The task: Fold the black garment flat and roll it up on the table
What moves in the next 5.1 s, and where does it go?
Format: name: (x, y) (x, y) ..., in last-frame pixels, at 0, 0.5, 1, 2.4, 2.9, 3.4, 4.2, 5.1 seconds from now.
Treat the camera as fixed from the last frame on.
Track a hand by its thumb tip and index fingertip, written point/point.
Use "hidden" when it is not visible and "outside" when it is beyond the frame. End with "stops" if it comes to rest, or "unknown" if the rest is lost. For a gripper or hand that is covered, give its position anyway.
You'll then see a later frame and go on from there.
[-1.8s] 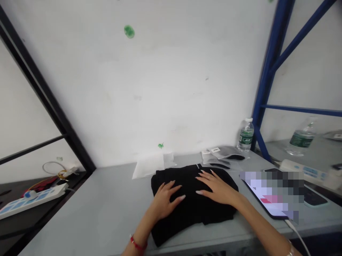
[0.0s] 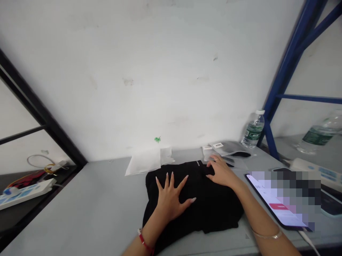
left hand: (193, 200)/(187, 177) (160, 177)/(158, 180) (156, 173)/(157, 178) (163, 175)/(160, 179) (157, 169)/(156, 171) (156, 167)/(154, 161) (156, 171)/(160, 169) (177, 182)/(180, 170)
right hand: (208, 174)/(207, 168) (201, 176)/(210, 182) (201, 181)/(194, 180) (201, 181)/(202, 175) (195, 174)/(198, 170) (195, 170)/(195, 159) (197, 173)/(193, 170) (197, 179)/(195, 177)

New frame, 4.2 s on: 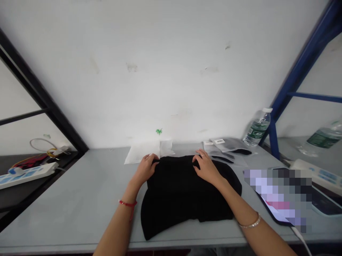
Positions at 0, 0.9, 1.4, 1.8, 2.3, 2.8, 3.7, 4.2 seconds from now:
left hand: (156, 161)/(160, 160) (176, 173)/(180, 163) (191, 191)/(190, 171) (209, 196)/(203, 166) (211, 206)/(208, 177) (210, 209)/(208, 177) (197, 194)/(194, 171) (196, 198)/(188, 170)
right hand: (196, 166)/(193, 163) (196, 172)/(194, 170) (209, 169)/(208, 161) (218, 172)/(212, 173) (224, 163)/(224, 161) (217, 182)/(226, 182) (191, 196)/(191, 176) (204, 189)/(203, 180)

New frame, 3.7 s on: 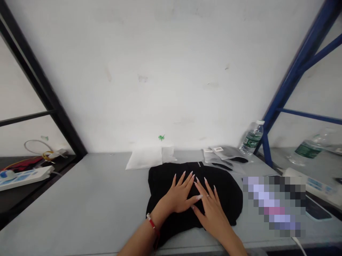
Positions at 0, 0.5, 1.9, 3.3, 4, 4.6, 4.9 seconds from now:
small folded black garment: hidden hidden hidden (172, 191) (172, 191) (175, 186) (204, 150)
frosted plastic bag: (145, 158) (145, 158) (145, 158) (145, 158) (147, 154) (165, 154) (171, 156)
left hand: (202, 200)/(198, 177) (201, 204)/(192, 176) (177, 175)/(176, 168) (147, 166)/(149, 157) (139, 165)/(138, 160) (159, 159)/(160, 161) (168, 165)/(170, 167)
right hand: (195, 203)/(195, 182) (207, 196)/(206, 187) (184, 211)/(169, 188) (184, 210)/(166, 182) unknown

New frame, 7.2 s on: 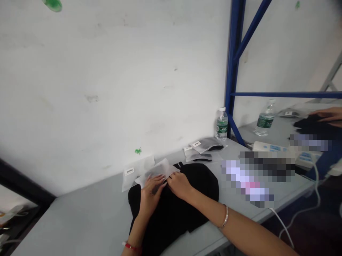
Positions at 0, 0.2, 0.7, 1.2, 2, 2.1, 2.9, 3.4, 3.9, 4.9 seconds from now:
large black garment: (176, 205) (176, 205) (176, 205) (176, 205) (176, 205) (176, 205) (176, 205) (180, 200) (176, 200) (178, 215)
small folded black garment: (162, 181) (162, 182) (164, 182) (169, 176) (206, 150) stops
frosted plastic bag: (159, 173) (159, 174) (161, 173) (168, 170) (207, 146) stops
left hand: (164, 185)/(165, 180) (161, 188)/(159, 174) (157, 187)/(163, 181) (160, 184)/(158, 175) (180, 207)/(173, 185) (181, 231)/(173, 196) (139, 213)/(143, 206) (169, 218)/(169, 197) (137, 194)/(140, 191) (198, 216)/(185, 195)
right hand: (169, 183)/(167, 181) (169, 185)/(168, 178) (169, 194)/(158, 174) (173, 175)/(161, 169) (186, 169)/(180, 159) (184, 205)/(175, 184) (202, 192)/(186, 184) (193, 206)/(185, 190) (188, 176)/(183, 175) (206, 185)/(199, 178)

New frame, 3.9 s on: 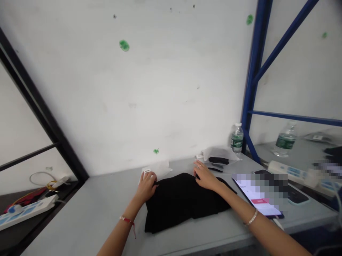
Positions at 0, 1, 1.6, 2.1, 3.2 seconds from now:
large black garment: (186, 197) (187, 209) (188, 210) (189, 211) (172, 218)
left hand: (154, 185)/(157, 182) (205, 214)/(194, 194) (217, 216)/(213, 188) (221, 213)/(217, 191) (195, 230)/(186, 204)
right hand: (199, 179)/(194, 177) (216, 189)/(209, 182) (230, 191)/(224, 195) (227, 193)/(231, 179) (195, 211)/(179, 198)

